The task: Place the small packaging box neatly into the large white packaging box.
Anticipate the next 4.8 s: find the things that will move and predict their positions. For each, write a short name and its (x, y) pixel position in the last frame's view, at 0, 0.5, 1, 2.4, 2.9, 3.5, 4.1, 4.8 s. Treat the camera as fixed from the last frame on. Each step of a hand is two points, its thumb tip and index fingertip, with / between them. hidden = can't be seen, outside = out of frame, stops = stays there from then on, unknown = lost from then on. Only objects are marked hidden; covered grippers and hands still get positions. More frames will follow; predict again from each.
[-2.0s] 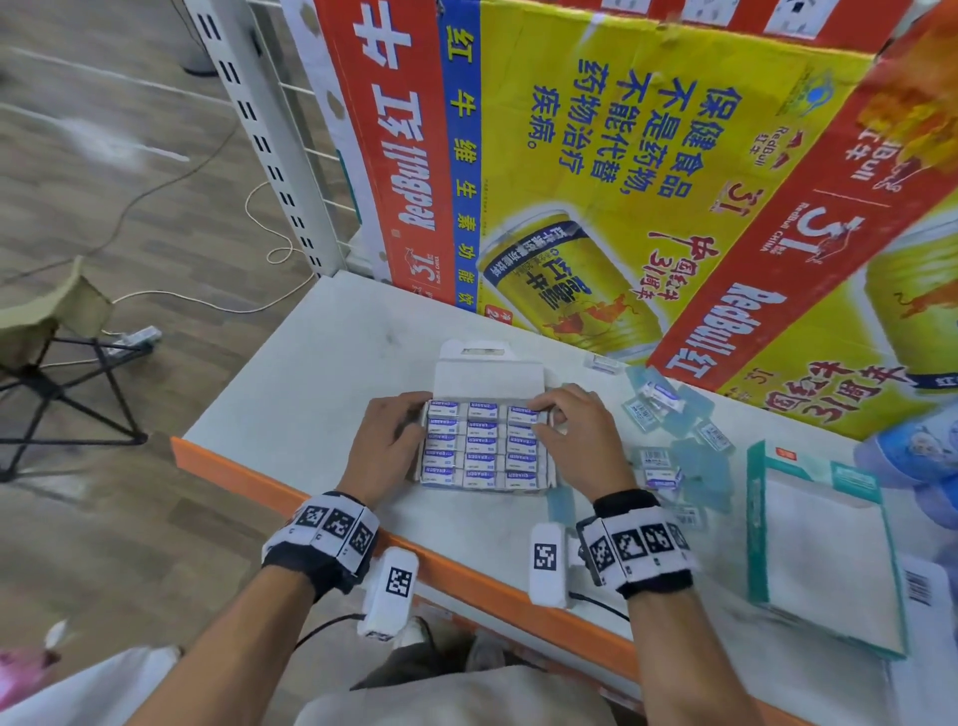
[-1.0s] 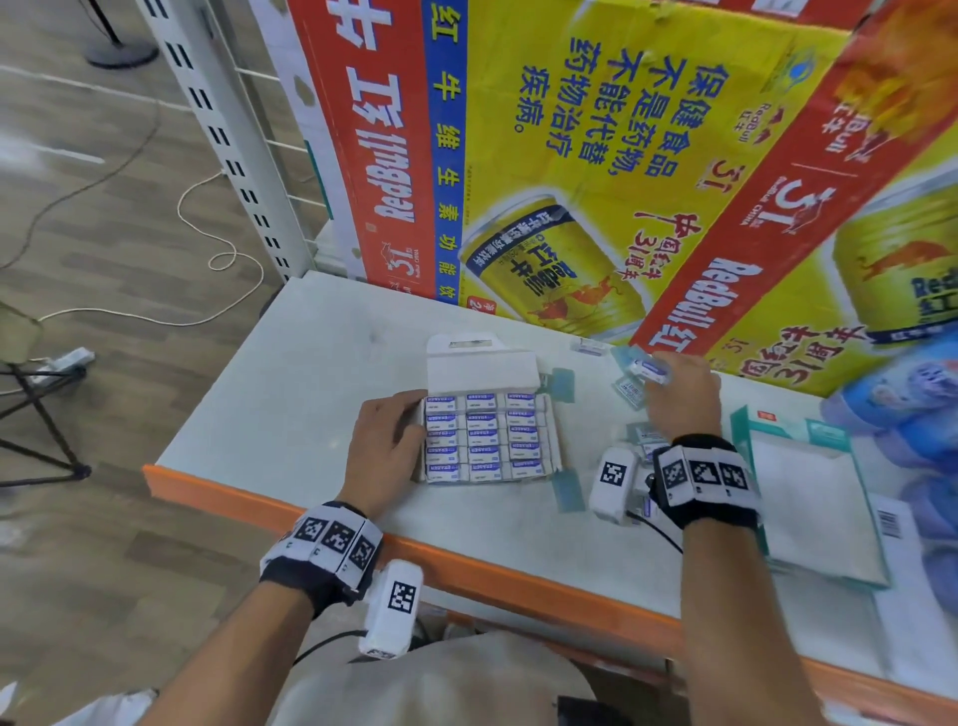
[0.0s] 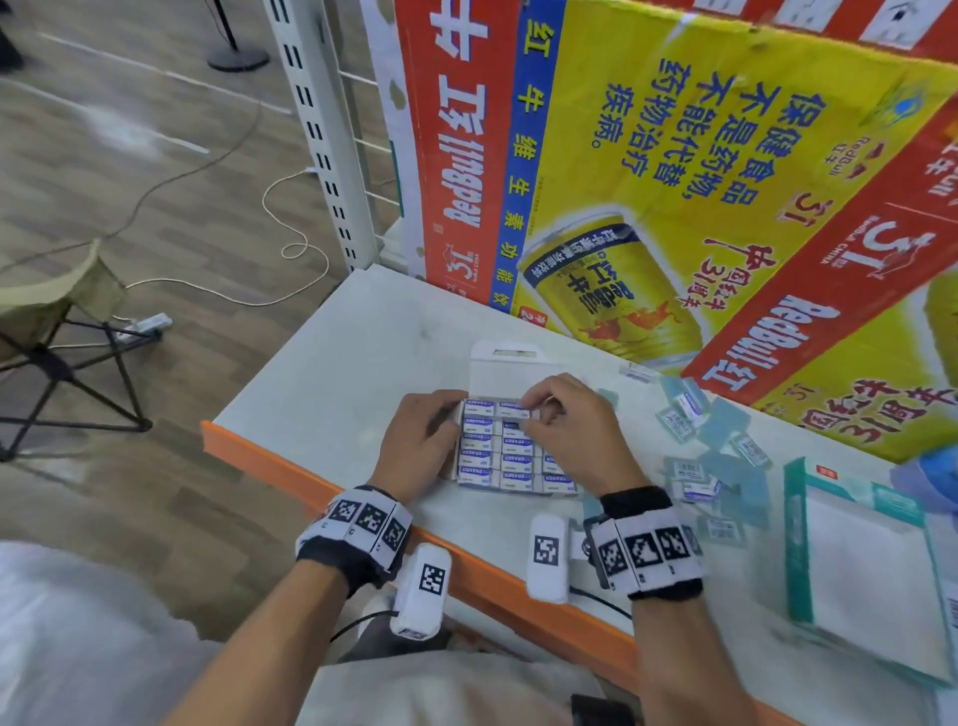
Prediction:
small white and blue eraser pack: (521, 424) (484, 427) stops
small white and blue eraser pack: (699, 491) (699, 491) (699, 491) (678, 469) (655, 441) (526, 426) (518, 429) (518, 429)
right hand: (525, 424)/(524, 412) (500, 432)/(493, 427) (490, 426)/(483, 427) (685, 470)/(674, 454) (660, 442)/(670, 430) (529, 428)/(542, 422) (556, 410)/(547, 412) (682, 418)/(681, 405)

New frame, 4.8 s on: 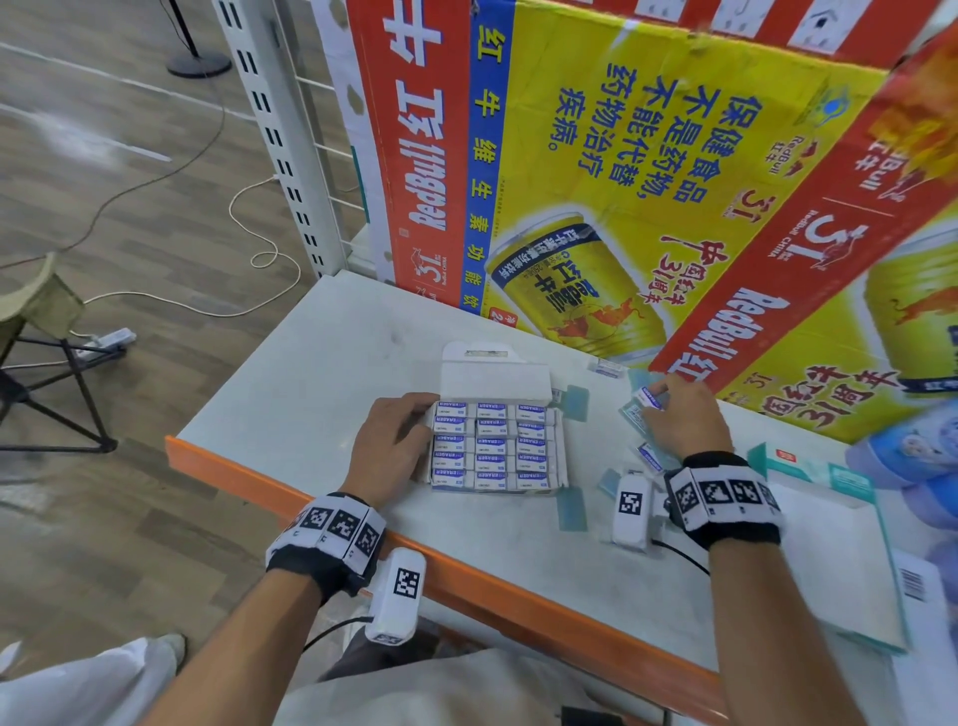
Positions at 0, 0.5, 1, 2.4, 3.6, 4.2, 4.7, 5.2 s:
small white and blue eraser pack: (650, 398) (641, 401) hidden (534, 428) stops
small white and blue eraser pack: (608, 368) (608, 368) (608, 368) (604, 368) (500, 427) (458, 448) stops
right hand: (651, 410)/(650, 398) (639, 410)/(641, 408) (629, 380)/(601, 375) (601, 376)/(594, 346) (503, 439)/(505, 423) (470, 451)/(470, 445) (569, 428)/(558, 434) (654, 470)/(632, 450)

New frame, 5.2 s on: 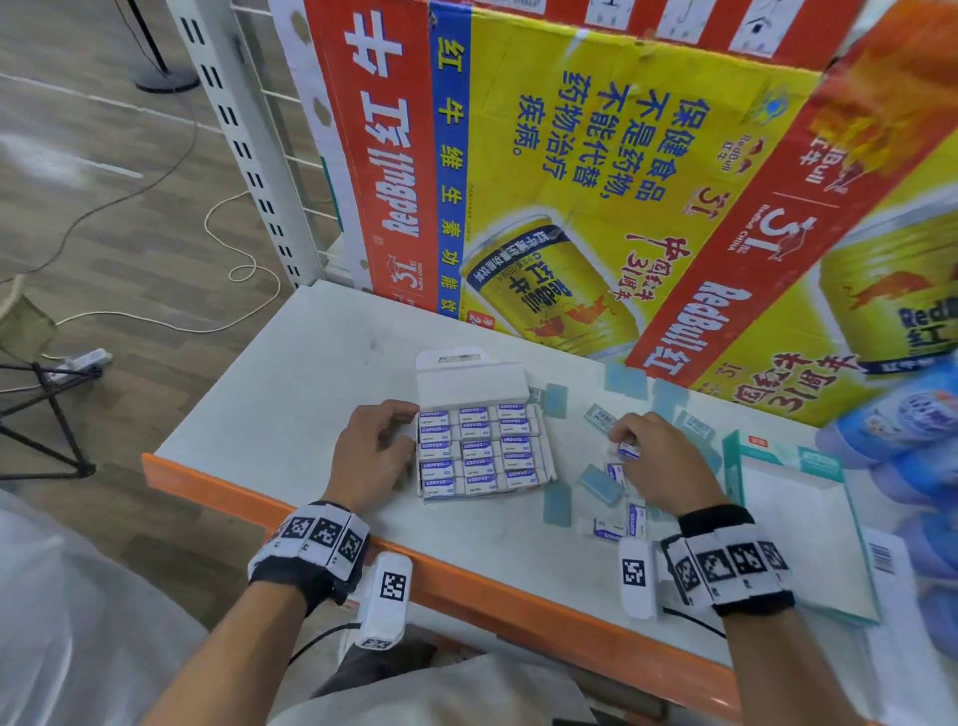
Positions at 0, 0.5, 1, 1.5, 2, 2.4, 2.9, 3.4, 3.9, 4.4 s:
small white and blue eraser pack: (627, 451) (619, 424) (499, 449) (476, 445) stops
small white and blue eraser pack: (655, 471) (655, 471) (655, 471) (655, 471) (659, 473) (662, 474) (639, 440) (530, 445) (515, 442) (516, 444)
right hand: (633, 462)/(611, 444) (610, 433)/(611, 425) (522, 453)/(518, 451) (495, 445)/(488, 450) (646, 456)/(634, 451) (643, 488)/(644, 465) (620, 447)/(622, 419) (545, 454)/(537, 443) (535, 443)/(527, 446) (594, 476)/(587, 472)

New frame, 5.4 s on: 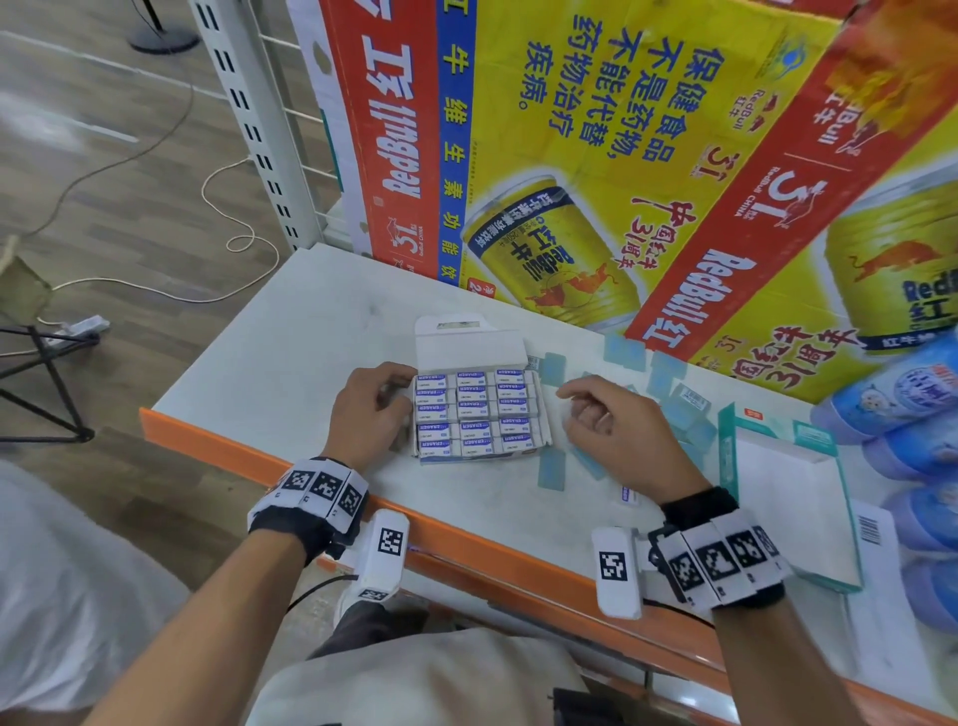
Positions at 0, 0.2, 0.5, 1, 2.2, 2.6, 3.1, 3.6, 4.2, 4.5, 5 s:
small white and blue eraser pack: (535, 427) (521, 413) (457, 427) (436, 430) stops
small white and blue eraser pack: (608, 442) (608, 442) (608, 442) (608, 442) (617, 429) (579, 399) (479, 425) stops
small white and blue eraser pack: (629, 488) (629, 488) (629, 488) (629, 488) (629, 488) (629, 488) (629, 488) (629, 488) (629, 488) (628, 490) (553, 413)
right hand: (570, 423)/(558, 406) (536, 416)/(529, 405) (479, 429)/(475, 426) (454, 431)/(450, 431) (597, 431)/(605, 415) (574, 402)/(576, 396) (500, 427)/(498, 425) (498, 424)/(492, 422) (624, 459)/(635, 458) (615, 468)/(625, 459) (573, 422)/(570, 416)

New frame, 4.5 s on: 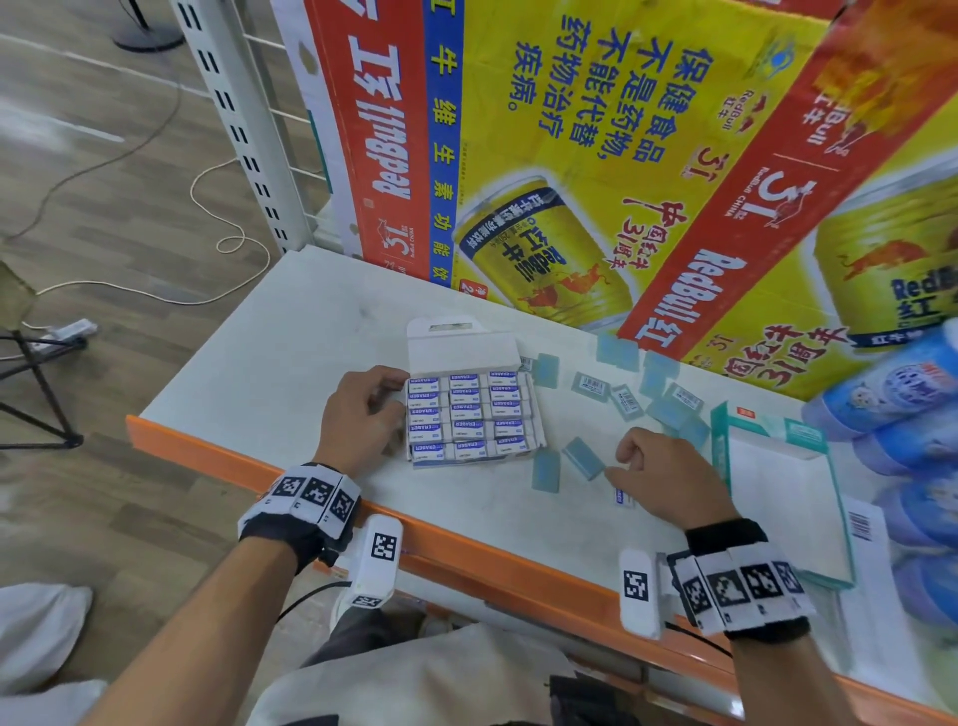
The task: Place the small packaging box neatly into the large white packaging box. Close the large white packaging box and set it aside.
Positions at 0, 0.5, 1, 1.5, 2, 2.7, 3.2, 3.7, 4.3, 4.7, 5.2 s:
large white eraser box: (467, 409) (467, 409) (467, 409) (466, 407) (470, 406) (469, 417) (469, 416) (470, 416) (470, 408) (425, 366) (472, 307)
small white and blue eraser pack: (623, 491) (546, 415) (508, 426) (509, 426) (509, 426) hidden hidden hidden hidden hidden hidden
left hand: (395, 407)/(411, 383) (396, 406)/(412, 381) (397, 406)/(411, 381) (379, 389)/(393, 377) (412, 394)/(414, 359) (437, 428)/(443, 406) (449, 440)/(452, 407) (453, 456)/(447, 444) (439, 445)/(440, 444) (388, 402)/(390, 395) (433, 337)/(434, 329)
right hand: (609, 468)/(619, 460) (566, 424)/(563, 418) (528, 430)/(524, 430) (538, 415)/(530, 405) (531, 401)/(531, 376) (508, 433)/(491, 401) (515, 437)/(499, 401) (515, 441)/(504, 431) (510, 447)/(517, 417) (460, 403)/(456, 378) (500, 345)/(496, 322)

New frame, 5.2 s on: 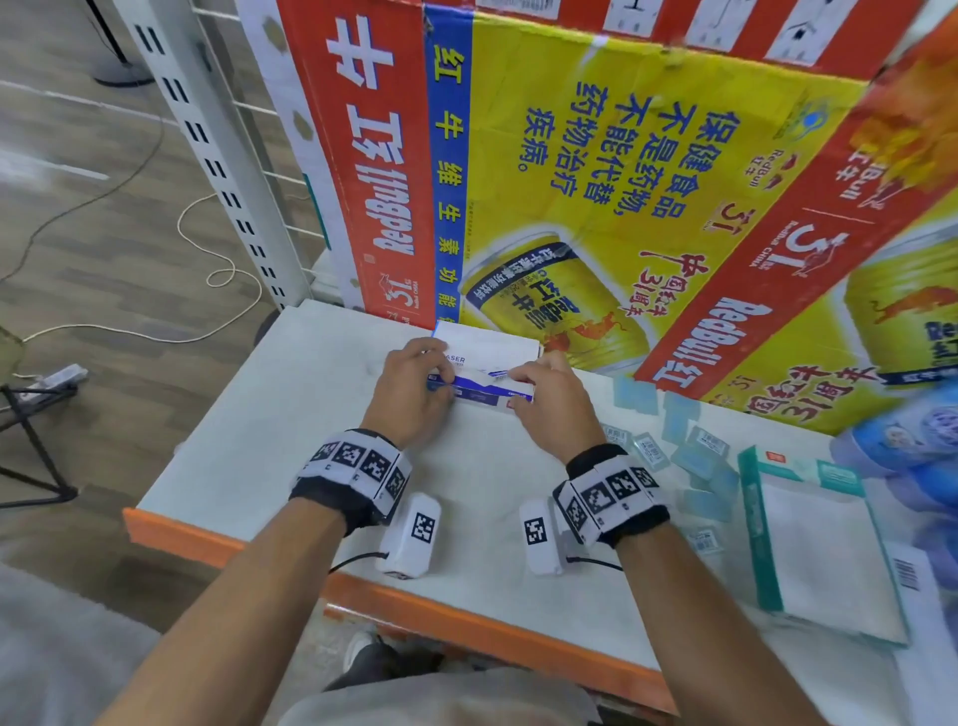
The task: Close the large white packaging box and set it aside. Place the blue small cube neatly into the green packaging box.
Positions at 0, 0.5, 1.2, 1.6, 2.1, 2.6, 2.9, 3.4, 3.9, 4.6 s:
green open packaging box: (822, 542) (822, 542) (803, 460) (607, 422) (463, 485) (499, 512) (499, 512) (499, 512) (581, 517) (561, 513)
small translucent blue block: (535, 407) (535, 407) (535, 407) (540, 407) (545, 408) (552, 401) (586, 418) (623, 486) (620, 481) (617, 473)
left hand: (445, 394)/(446, 386) (499, 393)/(503, 379) (633, 439)/(632, 461) (531, 369)/(529, 376) (392, 419)/(387, 427) (407, 422)/(396, 422) (401, 427)/(390, 425) (437, 431)/(426, 405) (498, 478)/(478, 416) (498, 498)/(500, 439)
right hand: (515, 398)/(509, 374) (601, 419)/(593, 408) (780, 520)/(776, 508) (618, 477)/(601, 474) (573, 426)/(542, 398) (556, 423)/(550, 386) (604, 432)/(584, 415) (623, 506)/(614, 494) (647, 475)/(629, 429) (626, 472)/(623, 457)

